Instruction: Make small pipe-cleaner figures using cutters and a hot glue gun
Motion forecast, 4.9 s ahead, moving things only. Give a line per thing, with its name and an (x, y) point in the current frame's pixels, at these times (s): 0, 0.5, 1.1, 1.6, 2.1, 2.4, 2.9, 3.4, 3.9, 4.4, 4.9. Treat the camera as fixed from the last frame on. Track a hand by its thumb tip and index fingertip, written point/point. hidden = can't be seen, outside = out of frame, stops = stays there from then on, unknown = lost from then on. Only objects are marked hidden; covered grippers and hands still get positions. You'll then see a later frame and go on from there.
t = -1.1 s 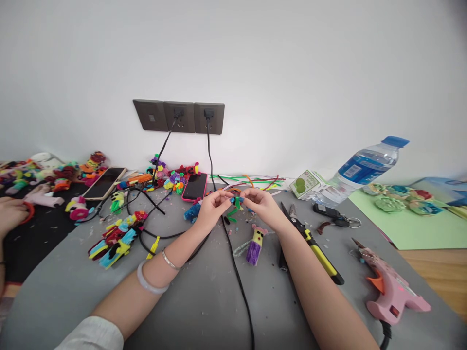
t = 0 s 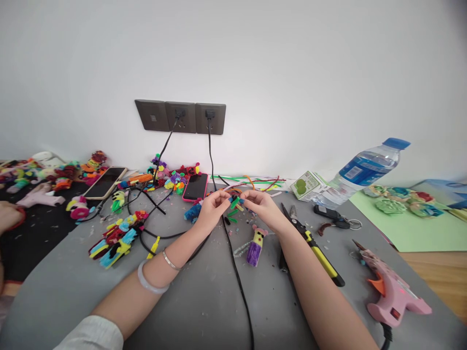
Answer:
small brown pipe-cleaner piece: (235, 193) (235, 193) (236, 197) (235, 197) (236, 197) (236, 197) (237, 196) (235, 196) (230, 199) (229, 203) (228, 206)
left hand: (234, 199)/(230, 200) (232, 199)/(230, 199) (233, 205)/(234, 206) (232, 205)/(234, 206) (232, 204)/(233, 205) (233, 205)/(233, 206) (233, 201)/(235, 200) (234, 205)/(233, 202) (233, 204)/(234, 203) (235, 207)/(236, 206) (235, 208)/(236, 208)
right hand: (239, 200)/(241, 202) (239, 199)/(241, 202) (239, 201)/(240, 203) (244, 194)/(242, 201) (239, 200)/(239, 204) (238, 203)/(239, 204) (244, 196)/(244, 200) (244, 196)/(244, 199) (254, 186)/(254, 193) (275, 175)/(274, 190) (374, 288)/(378, 304)

